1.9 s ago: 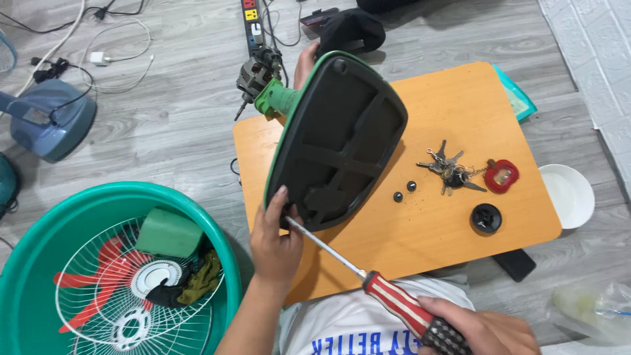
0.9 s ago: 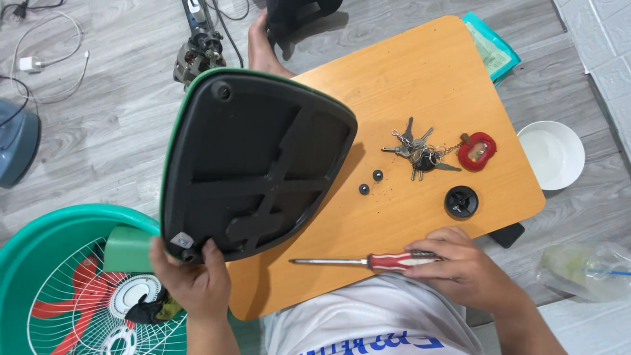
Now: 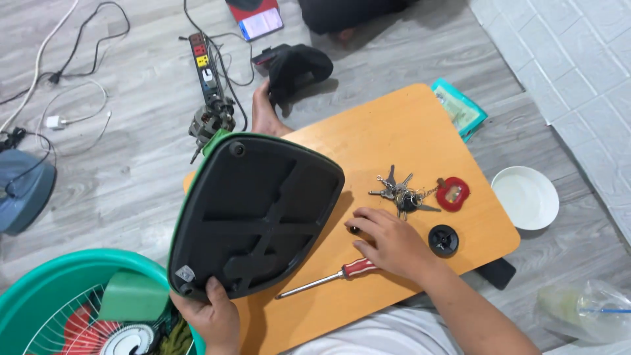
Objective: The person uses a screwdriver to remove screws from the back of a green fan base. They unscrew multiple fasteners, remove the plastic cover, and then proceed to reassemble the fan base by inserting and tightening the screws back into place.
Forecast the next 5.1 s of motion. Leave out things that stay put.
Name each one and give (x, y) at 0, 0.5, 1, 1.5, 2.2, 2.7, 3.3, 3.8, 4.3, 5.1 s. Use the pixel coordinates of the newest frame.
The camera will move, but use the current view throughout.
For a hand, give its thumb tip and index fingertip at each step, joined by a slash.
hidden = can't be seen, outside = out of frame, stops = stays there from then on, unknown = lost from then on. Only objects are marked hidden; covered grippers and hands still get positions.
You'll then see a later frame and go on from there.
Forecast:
green fan base with black underside: (252, 213) (255, 208) (258, 202) (268, 192) (268, 192) (274, 188) (275, 187) (275, 187) (274, 185) (273, 176)
small black rubber foot with screw: (353, 228) (347, 232) (341, 237) (335, 242) (316, 274) (318, 268) (320, 255) (323, 258) (313, 256) (309, 264)
left hand: (212, 285)/(185, 269) (222, 279)/(206, 267) (228, 275)/(222, 260) (247, 266)/(235, 249) (247, 266)/(234, 245) (252, 262)/(242, 243) (253, 262)/(243, 242) (253, 263)/(242, 243) (253, 259)/(240, 237) (256, 257)/(243, 235)
right hand: (359, 242)/(350, 224) (348, 232)/(346, 230) (343, 242)/(342, 240) (338, 248)/(322, 241) (308, 283)/(304, 280) (309, 293)/(303, 277) (306, 277)/(305, 258) (306, 283)/(308, 274) (308, 270)/(301, 261) (302, 274)/(298, 269)

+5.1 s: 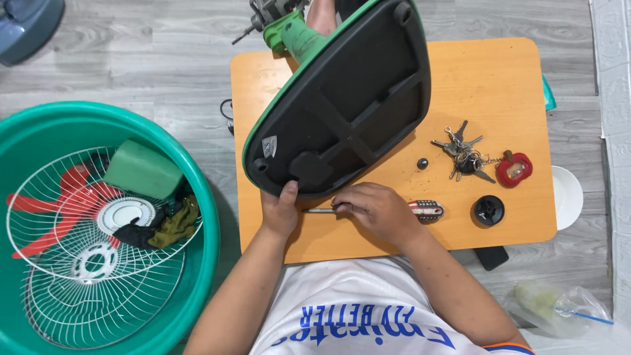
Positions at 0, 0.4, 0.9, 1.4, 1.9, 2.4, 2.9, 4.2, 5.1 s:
green fan base with black underside: (340, 101) (344, 106) (344, 104) (345, 103) (347, 106) (350, 111) (343, 115) (349, 119) (350, 112)
screwdriver with stars-and-stripes handle: (380, 210) (380, 210) (380, 210) (380, 210) (380, 210) (380, 210) (380, 210) (380, 210) (411, 244)
left hand: (296, 182)/(286, 155) (297, 183)/(288, 157) (299, 185)/(291, 159) (295, 190)/(293, 165) (301, 190)/(300, 166) (307, 196)/(248, 180) (303, 202)/(317, 190) (326, 210)/(322, 193) (328, 209)/(319, 192)
right hand: (340, 212)/(337, 206) (339, 209)/(336, 203) (337, 204)/(333, 200) (336, 203)/(336, 197) (333, 204)/(337, 203) (331, 204)/(334, 198) (337, 208)/(334, 205) (329, 217)/(339, 202) (434, 271)/(437, 249)

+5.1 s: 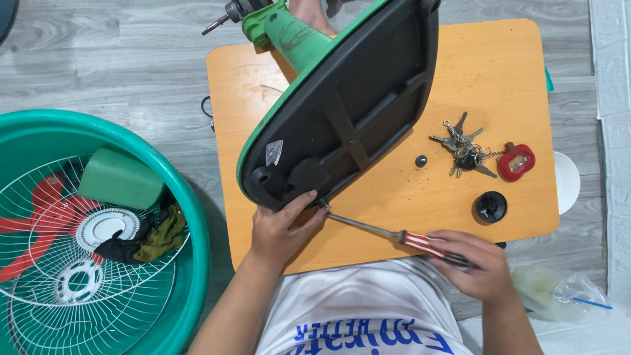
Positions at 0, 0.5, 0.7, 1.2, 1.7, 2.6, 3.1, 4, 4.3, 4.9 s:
screwdriver with stars-and-stripes handle: (406, 239) (428, 264) (423, 264) (423, 265) (416, 268) (413, 272) (417, 267) (414, 268) (411, 271) (415, 263)
right hand: (431, 266)/(433, 244) (460, 295)/(483, 294) (452, 294)/(474, 295) (453, 294)/(475, 293) (435, 326)/(457, 318) (445, 335)/(465, 337) (461, 331)/(486, 303) (458, 328)/(465, 313) (441, 321)/(473, 323) (460, 313)/(455, 289)

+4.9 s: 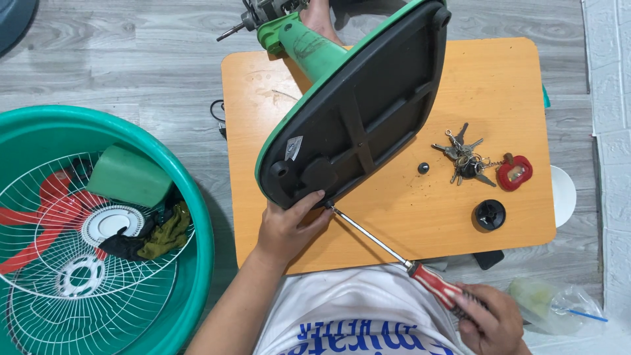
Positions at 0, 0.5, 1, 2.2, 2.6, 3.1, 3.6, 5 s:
right hand: (459, 320)/(454, 296) (445, 317)/(469, 289) (432, 319)/(440, 287) (453, 301)/(453, 283) (440, 299)/(433, 291) (438, 327)/(444, 322) (429, 317)/(440, 285) (432, 315)/(443, 293)

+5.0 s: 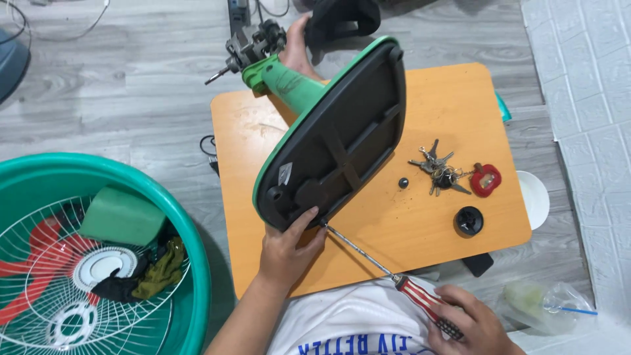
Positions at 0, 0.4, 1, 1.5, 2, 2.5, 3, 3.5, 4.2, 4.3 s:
green fan base with black underside: (332, 133) (329, 132) (338, 132) (337, 130) (329, 133) (337, 129) (345, 125) stops
screwdriver with stars-and-stripes handle: (401, 283) (400, 274) (403, 276) (399, 273) (394, 278) (407, 261) (404, 266) (399, 266) (403, 259) (401, 261)
left hand: (320, 231)/(313, 209) (320, 228)/(312, 207) (323, 233)/(317, 208) (322, 230)/(316, 204) (319, 229)/(311, 206) (322, 228)/(317, 202) (325, 224)/(322, 202) stops
right hand: (430, 328)/(437, 304) (445, 287)/(419, 288) (435, 302)/(433, 291) (417, 321)/(427, 295) (418, 320)/(406, 285) (450, 304)/(445, 281) (424, 295)/(419, 264) (439, 281)/(429, 280) (430, 295)/(434, 272) (430, 291)/(436, 272)

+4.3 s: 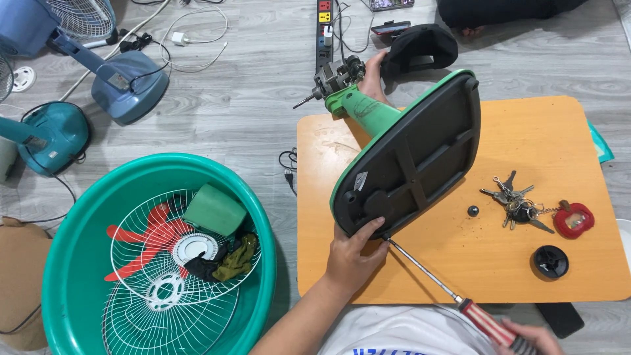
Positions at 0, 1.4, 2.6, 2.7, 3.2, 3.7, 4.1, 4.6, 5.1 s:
green fan base with black underside: (407, 152) (408, 155) (402, 156) (403, 156) (400, 155) (401, 157) (403, 156) (398, 159) (396, 160)
screwdriver with stars-and-stripes handle: (463, 305) (465, 305) (466, 315) (466, 317) (458, 321) (455, 318) (451, 327) (452, 319) (460, 310)
right hand: (498, 346)/(507, 326) (495, 336)/(496, 322) (504, 336)/(476, 319) (509, 328)/(479, 318) outside/(483, 335) outside/(475, 319) (489, 352)/(458, 339) outside/(459, 315) (517, 341)/(495, 319)

